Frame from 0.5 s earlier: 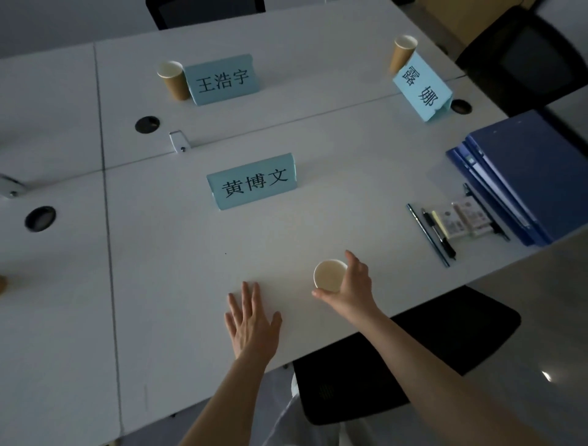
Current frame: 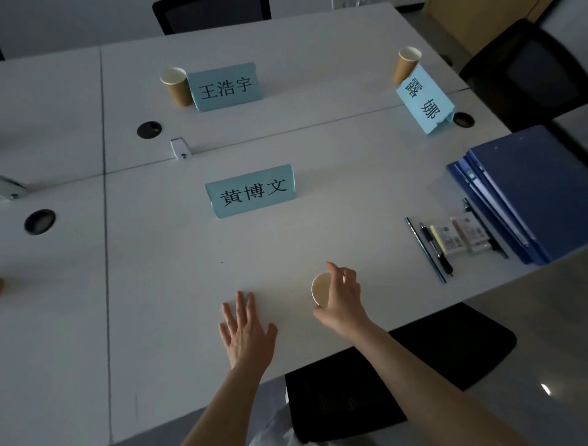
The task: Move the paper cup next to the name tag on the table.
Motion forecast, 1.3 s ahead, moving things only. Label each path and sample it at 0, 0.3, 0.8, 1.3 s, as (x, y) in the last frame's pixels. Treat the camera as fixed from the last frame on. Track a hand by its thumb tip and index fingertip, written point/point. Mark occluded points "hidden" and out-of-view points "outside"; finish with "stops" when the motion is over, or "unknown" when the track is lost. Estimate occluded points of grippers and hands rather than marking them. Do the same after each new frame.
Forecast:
brown paper cup: (328, 290) (341, 263) (320, 178) (309, 170)
left hand: (270, 321)/(246, 293) (273, 303)/(252, 278) (284, 242)/(258, 232) (292, 240)/(259, 233)
right hand: (317, 304)/(330, 262) (333, 278)/(343, 241) (314, 189)/(321, 157) (305, 181)/(308, 146)

